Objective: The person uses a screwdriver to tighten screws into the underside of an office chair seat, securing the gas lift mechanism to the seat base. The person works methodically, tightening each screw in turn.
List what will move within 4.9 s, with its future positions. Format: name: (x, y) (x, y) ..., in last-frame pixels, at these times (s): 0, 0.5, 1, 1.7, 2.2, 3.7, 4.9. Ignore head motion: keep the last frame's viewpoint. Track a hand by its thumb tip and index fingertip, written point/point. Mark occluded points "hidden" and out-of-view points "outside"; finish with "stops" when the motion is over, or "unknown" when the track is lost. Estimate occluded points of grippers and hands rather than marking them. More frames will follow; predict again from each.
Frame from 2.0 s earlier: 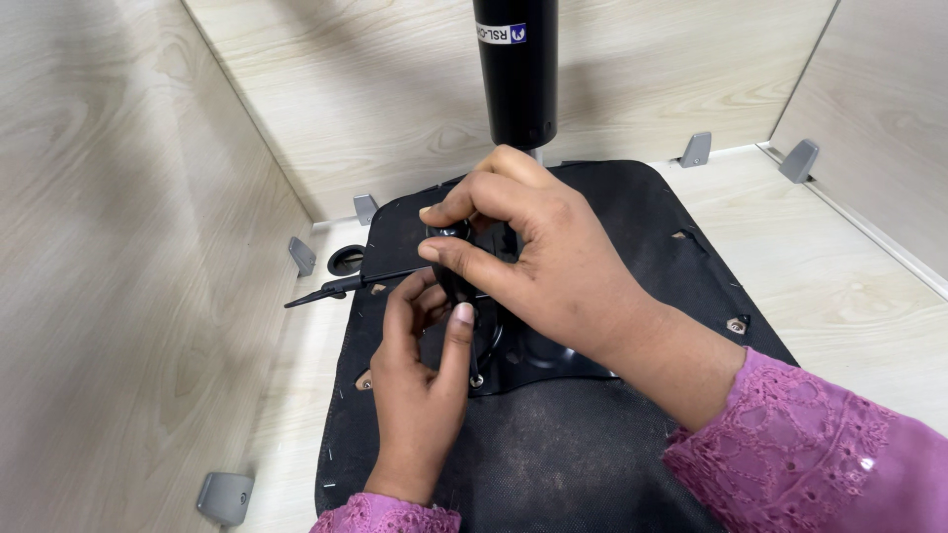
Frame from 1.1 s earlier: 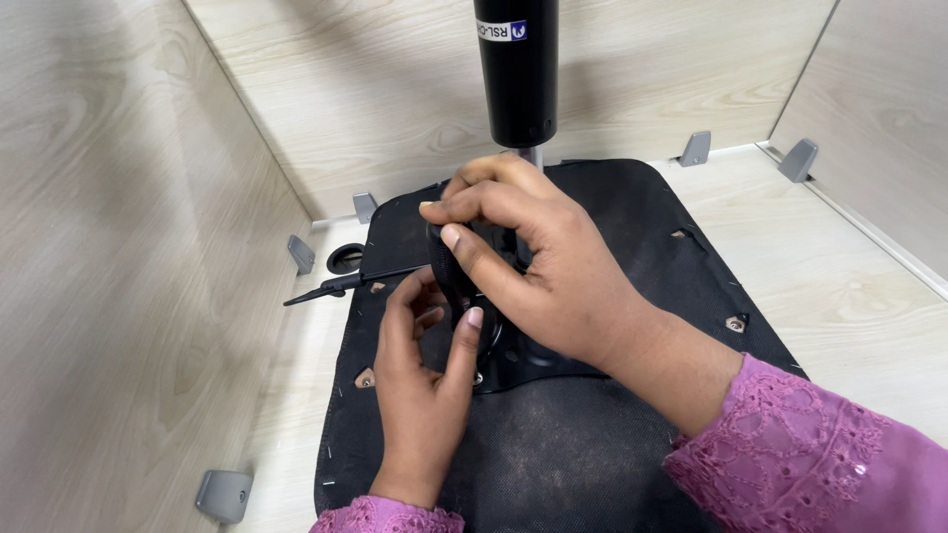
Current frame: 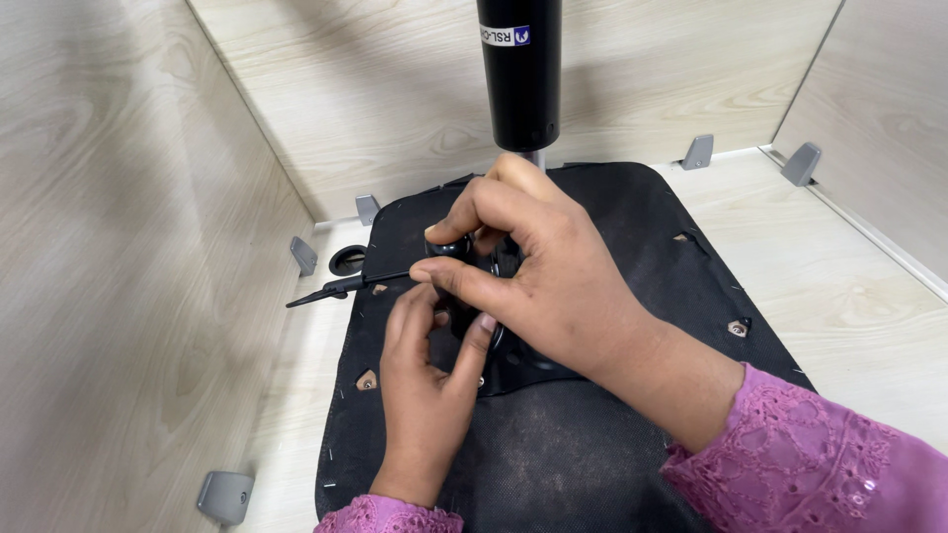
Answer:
left hand: (489, 321)/(451, 287) (475, 313)/(446, 276) (483, 318)/(453, 285) (472, 317)/(442, 282) stops
right hand: (425, 272)/(443, 244) (438, 248)/(435, 223) (450, 251)/(425, 222) (450, 250)/(444, 231) (446, 264)/(426, 228) (426, 273)/(427, 239) (436, 266)/(452, 235)

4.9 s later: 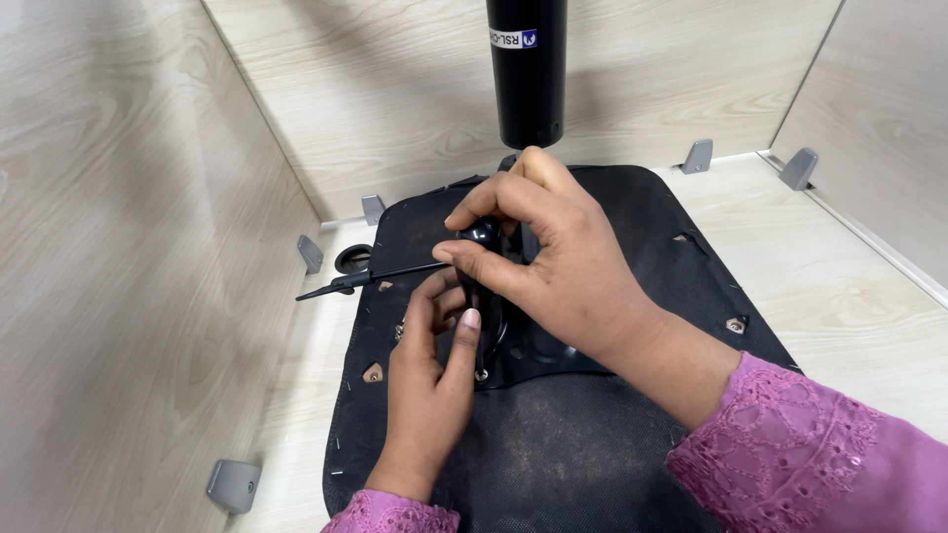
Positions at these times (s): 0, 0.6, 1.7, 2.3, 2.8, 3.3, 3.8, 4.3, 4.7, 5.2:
black-handled screwdriver: (480, 299) (469, 282) (615, 291) (611, 297) (612, 295) (609, 292) (617, 286) (627, 284) (618, 286) (609, 288)
silver screw: hidden hidden hidden hidden hidden (411, 327) (499, 336) (599, 347) (593, 344) (612, 358)
left hand: (476, 314)/(461, 277) (476, 313)/(455, 271) (481, 362)/(485, 331) (437, 335)/(398, 294) (409, 336)/(399, 323) (414, 330)/(410, 316) (577, 370)/(584, 356) (609, 356)/(603, 344) (606, 350)/(594, 338) (623, 362)/(616, 358)
right hand: (444, 258)/(460, 229) (452, 286)/(443, 209) (653, 272)/(671, 265) (648, 277)/(684, 260) (647, 277)/(691, 255) (643, 272)/(687, 247) (655, 269)/(657, 269) (665, 268)/(671, 268) (655, 269)/(659, 267) (645, 269)/(647, 269)

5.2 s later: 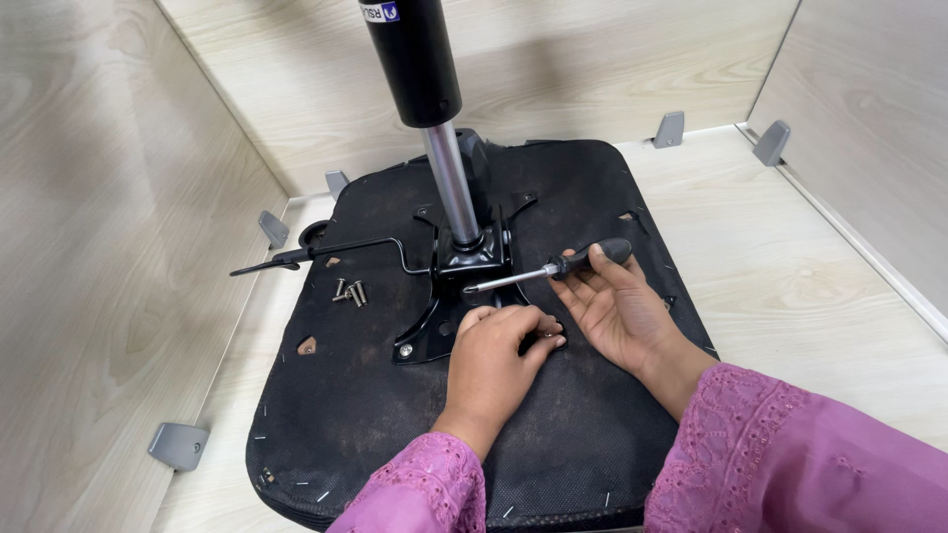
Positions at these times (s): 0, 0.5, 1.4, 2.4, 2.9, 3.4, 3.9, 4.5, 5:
black-handled screwdriver: (557, 266) (609, 291) (542, 224) (546, 235) (540, 234) (555, 230) (544, 236) (527, 243) (522, 246)
right hand: (592, 248)/(595, 249) (609, 235)/(612, 221) (529, 215)/(563, 90) (548, 193)/(554, 112) (551, 160)/(542, 115) (555, 197)/(551, 105) (538, 195)/(533, 112) (514, 191)/(501, 123) (485, 191)/(496, 156)

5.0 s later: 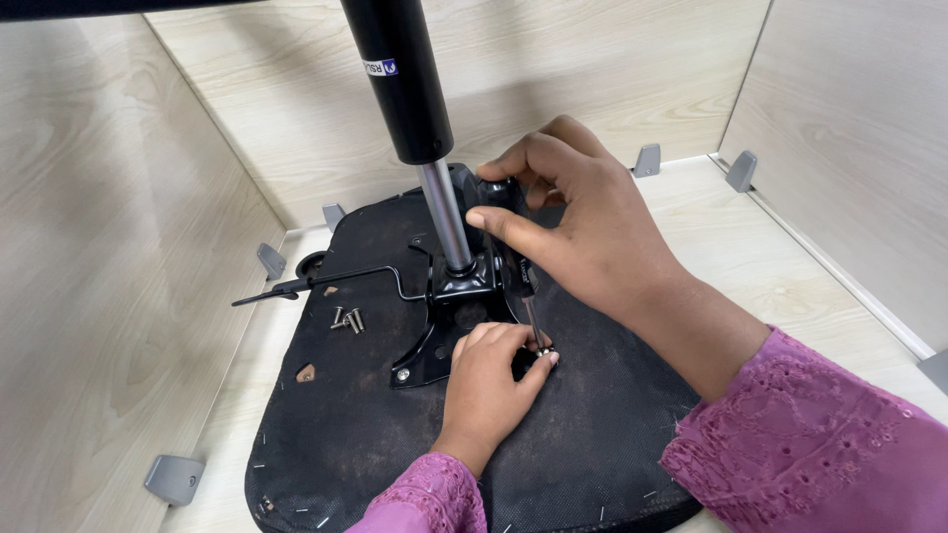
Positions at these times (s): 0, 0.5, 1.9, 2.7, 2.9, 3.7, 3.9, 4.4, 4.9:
black-handled screwdriver: (518, 266) (532, 269) (528, 270) (539, 264) (541, 264) (543, 270) stops
right hand: (484, 216)/(493, 185) (492, 205)/(508, 181) (527, 183)/(508, 176) (522, 184)/(535, 162) (522, 188)/(536, 176) (532, 192)/(538, 177) (520, 203)/(542, 191) (514, 204)/(543, 187) (516, 202)/(544, 175)

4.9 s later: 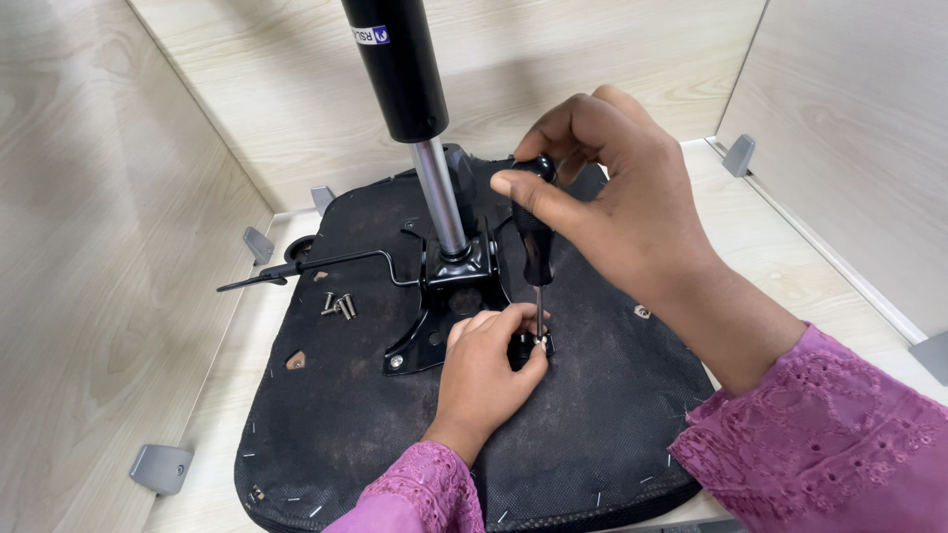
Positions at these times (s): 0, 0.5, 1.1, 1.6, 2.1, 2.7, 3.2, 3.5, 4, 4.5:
left hand: (539, 348)/(540, 321) (542, 339)/(545, 319) (539, 334)/(536, 321) (552, 328)/(535, 299) (537, 312)/(533, 299) (539, 313)/(532, 293) (552, 322)/(532, 293) (540, 319)/(531, 296) (544, 319)/(531, 298) (549, 322)/(531, 299)
right hand: (507, 182)/(537, 153) (510, 185)/(537, 163) (519, 189)/(539, 164) (502, 196)/(514, 176) (512, 199)/(522, 163) (521, 198)/(537, 170) (516, 191)/(530, 165) (534, 175)/(528, 168) (535, 172)/(542, 168) (531, 184)/(558, 169)

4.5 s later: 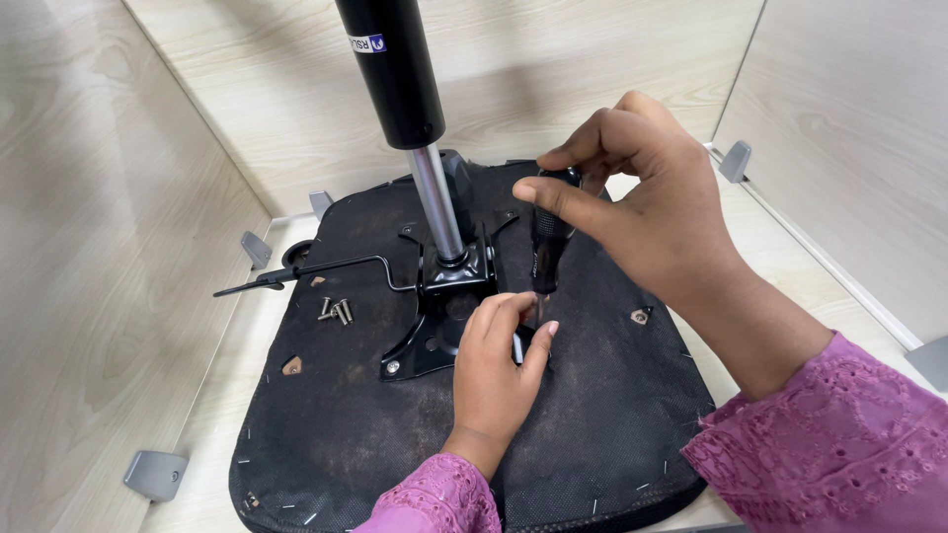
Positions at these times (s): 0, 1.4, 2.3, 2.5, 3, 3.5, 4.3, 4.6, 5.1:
left hand: (550, 327)/(532, 303) (551, 327)/(537, 303) (542, 321)/(535, 297) (536, 321)/(536, 299) (543, 320)/(526, 309) (533, 322)/(520, 290) (539, 312)/(533, 297) stops
right hand: (531, 190)/(558, 175) (526, 200)/(527, 174) (547, 186)/(544, 167) (543, 202)/(529, 176) (537, 197)/(525, 177) (533, 204)/(523, 171) (531, 202)/(539, 164) (532, 200)/(532, 162) (528, 204)/(515, 173)

